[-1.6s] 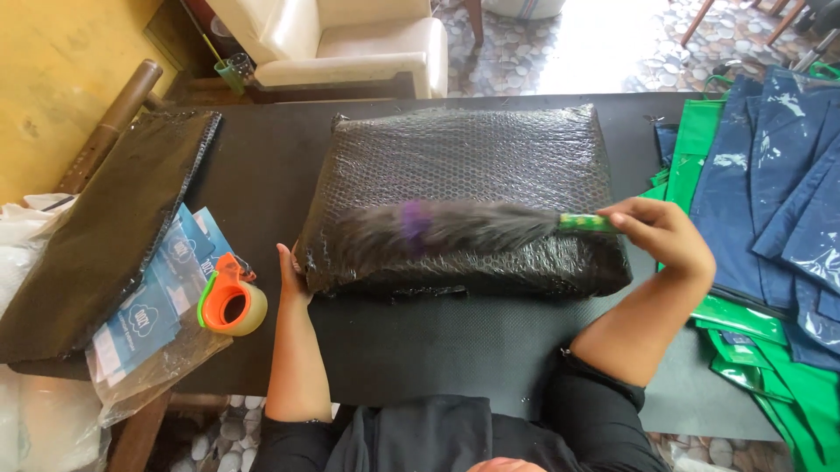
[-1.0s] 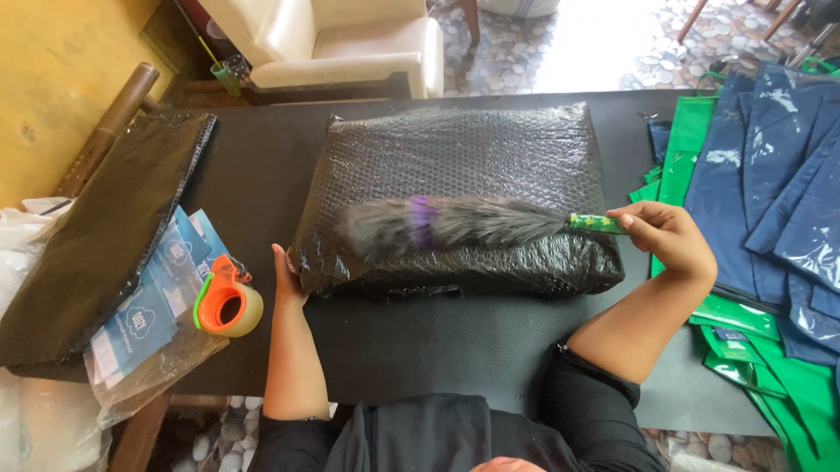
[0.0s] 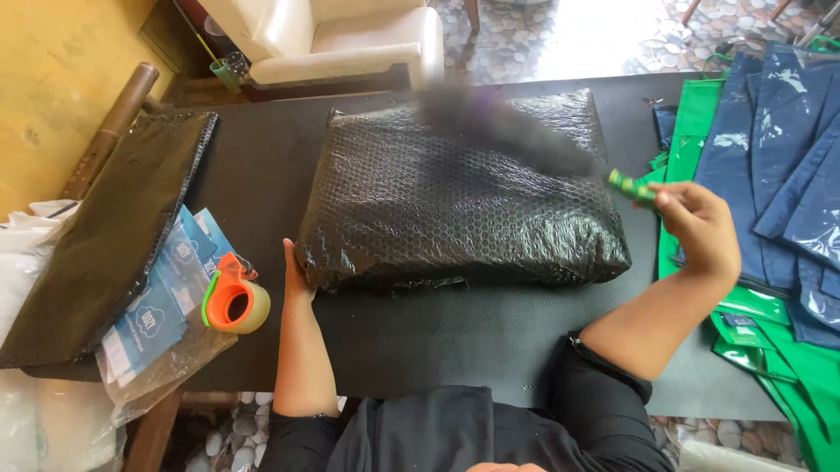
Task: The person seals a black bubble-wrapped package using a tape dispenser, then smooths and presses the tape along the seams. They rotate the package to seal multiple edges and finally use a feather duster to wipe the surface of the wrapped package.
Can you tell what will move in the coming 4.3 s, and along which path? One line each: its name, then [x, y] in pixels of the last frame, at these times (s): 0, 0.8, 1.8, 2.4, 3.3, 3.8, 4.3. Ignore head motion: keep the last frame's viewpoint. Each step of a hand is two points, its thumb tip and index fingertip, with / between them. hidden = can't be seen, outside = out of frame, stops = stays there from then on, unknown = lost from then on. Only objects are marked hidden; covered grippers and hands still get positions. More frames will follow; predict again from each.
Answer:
gray and purple feather duster with green handle: [541, 147] [555, 214] [689, 116] [485, 125] [573, 106] [507, 120] [390, 170]
left hand: [282, 239]/[319, 228] [287, 237]/[323, 228] [296, 240]/[320, 236] [309, 242]/[323, 233] [280, 244]/[315, 224] [284, 242]/[316, 225] [251, 253]/[292, 227]
right hand: [660, 195]/[651, 190] [686, 209]/[692, 231] [766, 173]/[771, 178] [527, 153]/[539, 147] [555, 149]/[563, 140] [558, 146]/[569, 140] [482, 209]/[488, 197]

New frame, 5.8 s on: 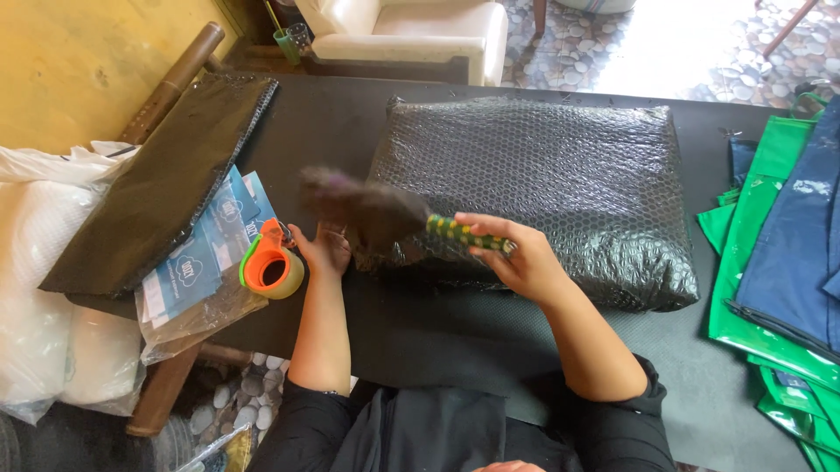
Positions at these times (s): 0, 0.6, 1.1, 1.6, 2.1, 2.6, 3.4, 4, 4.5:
gray and purple feather duster with green handle: [394, 215] [733, 161] [756, 291] [750, 325] [749, 255] [612, 244] [596, 240] [623, 281] [704, 336]
left hand: [289, 225]/[323, 209] [297, 219]/[339, 202] [298, 215]/[340, 200] [311, 216]/[345, 206] [317, 216]/[348, 208] [319, 217]/[347, 208] [334, 216]/[352, 209] [340, 214]/[354, 210] [354, 217]/[366, 219]
right hand: [468, 246]/[469, 230] [770, 202]/[787, 196] outside [826, 420]/outside [811, 271]/outside outside [794, 188]/[781, 174] [835, 227]/[815, 208] outside

